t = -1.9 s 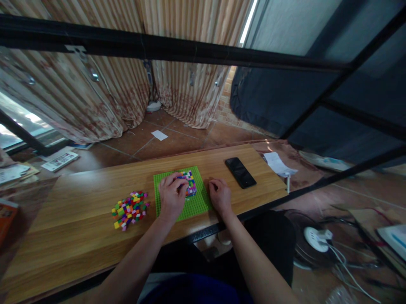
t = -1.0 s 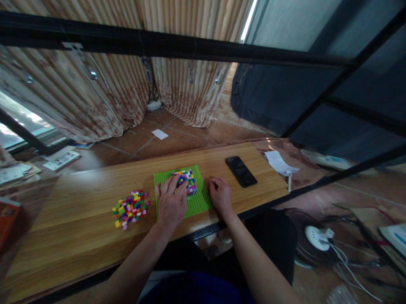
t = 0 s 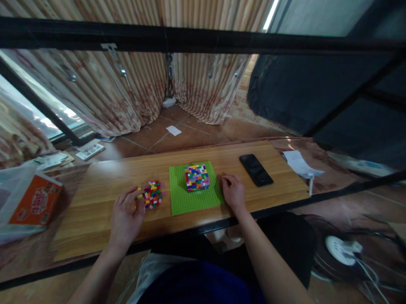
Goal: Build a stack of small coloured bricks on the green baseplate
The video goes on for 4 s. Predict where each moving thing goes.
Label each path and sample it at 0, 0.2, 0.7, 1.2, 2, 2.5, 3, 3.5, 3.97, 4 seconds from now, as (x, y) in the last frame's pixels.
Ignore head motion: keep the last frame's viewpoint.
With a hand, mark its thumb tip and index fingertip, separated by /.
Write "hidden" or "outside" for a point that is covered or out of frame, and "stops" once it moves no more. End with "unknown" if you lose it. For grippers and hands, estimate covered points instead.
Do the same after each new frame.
left hand: (143, 199)/(144, 193) (131, 214)/(132, 211) (139, 210)/(139, 207) (133, 212)/(136, 206) (140, 205)/(142, 204) (141, 205)/(143, 203) (142, 206)/(145, 202) (142, 204)/(144, 203) (134, 206)/(136, 202) (134, 206)/(135, 203)

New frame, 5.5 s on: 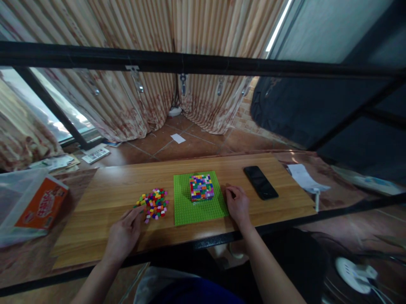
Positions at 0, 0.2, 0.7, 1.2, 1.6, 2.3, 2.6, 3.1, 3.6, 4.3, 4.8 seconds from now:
small yellow brick: hidden hidden (143, 208) (183, 194) (204, 187) hidden hidden hidden hidden hidden hidden
left hand: (141, 215)/(146, 208) (143, 214)/(147, 207) (143, 211)/(143, 209) (183, 195)/(187, 195) (206, 189)/(207, 190) (206, 194)/(209, 190) (205, 195)/(209, 190) (181, 202)/(183, 194) (161, 214)/(162, 211) (168, 209)/(169, 209) (183, 202)/(184, 200)

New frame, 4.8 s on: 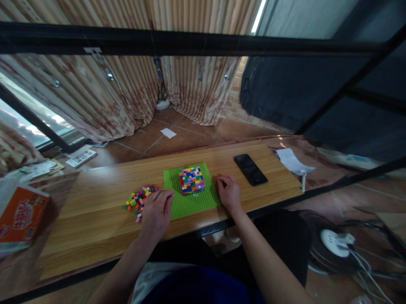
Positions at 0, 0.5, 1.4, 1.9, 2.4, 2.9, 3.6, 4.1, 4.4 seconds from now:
left hand: (172, 197)/(175, 196) (189, 182)/(191, 182) (191, 184)/(193, 182) (191, 186)/(195, 181) (181, 192)/(184, 181) (152, 210)/(153, 205) (155, 211)/(156, 208) (158, 208)/(159, 206) (160, 210)/(159, 209)

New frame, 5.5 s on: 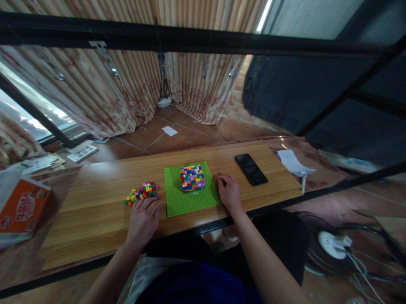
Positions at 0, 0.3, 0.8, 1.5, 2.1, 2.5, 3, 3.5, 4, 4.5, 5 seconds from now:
small light pink brick: hidden hidden (160, 196) (185, 178) (190, 175) (189, 174) (189, 173) (184, 175) (186, 175) (188, 176) hidden
left hand: (161, 205)/(164, 204) (160, 205)/(164, 204) (160, 204)/(165, 200) (185, 186)/(187, 178) (190, 180)/(191, 174) (189, 178)/(191, 172) (188, 179)/(191, 173) (185, 179)/(185, 171) (189, 178)/(187, 172) (187, 178)/(188, 174) (150, 200)/(151, 199)

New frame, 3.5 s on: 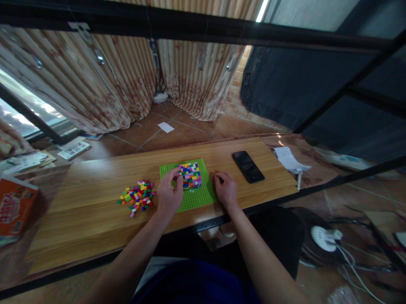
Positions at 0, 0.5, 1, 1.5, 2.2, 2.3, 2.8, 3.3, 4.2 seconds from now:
small bright pink brick: hidden hidden hidden hidden (152, 202) (153, 201) (181, 184) (191, 179) hidden
left hand: (181, 177)/(181, 169) (185, 176)/(183, 170) (183, 176)/(184, 172) (144, 200)/(146, 198) (151, 205)/(153, 204) (152, 204)/(153, 203) (177, 189)/(180, 188) (189, 181)/(191, 181) (190, 181)/(192, 181)

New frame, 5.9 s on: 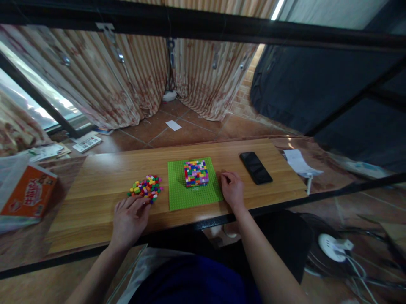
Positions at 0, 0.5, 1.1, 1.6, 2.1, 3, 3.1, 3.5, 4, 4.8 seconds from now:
left hand: (149, 204)/(149, 201) (152, 202)/(150, 201) (182, 184)/(184, 183) (193, 177)/(195, 176) (195, 177)/(195, 174) (193, 180)/(196, 177) (193, 182)/(197, 179) (194, 182)/(199, 178) (194, 182)/(199, 178) (155, 199)/(153, 196)

